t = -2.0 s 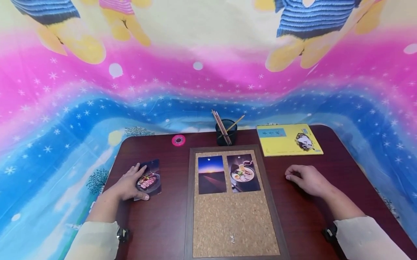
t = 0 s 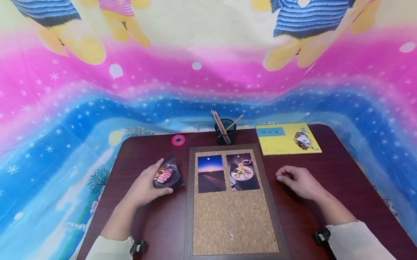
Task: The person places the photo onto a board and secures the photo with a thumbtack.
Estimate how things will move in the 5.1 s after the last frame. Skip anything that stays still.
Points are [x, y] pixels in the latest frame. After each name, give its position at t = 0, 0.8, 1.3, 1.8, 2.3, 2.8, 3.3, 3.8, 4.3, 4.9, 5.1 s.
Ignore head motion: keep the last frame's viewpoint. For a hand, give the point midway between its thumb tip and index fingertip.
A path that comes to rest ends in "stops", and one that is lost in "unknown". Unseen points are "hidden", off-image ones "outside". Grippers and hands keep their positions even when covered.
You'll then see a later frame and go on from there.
photo of sliced steak dish: [167, 175] [195, 185] [209, 195] [223, 205] [228, 210] [231, 216] [233, 219] stops
small clear thumbtack: hidden hidden hidden hidden [249, 187] [238, 189] [230, 194] [226, 196] stops
left hand: [169, 175] [197, 185] [212, 196] [225, 206] [230, 212] [234, 220] [235, 222] stops
right hand: [280, 178] [268, 183] [264, 186] [259, 186] [252, 188] [241, 190] [233, 194] [229, 196] stops

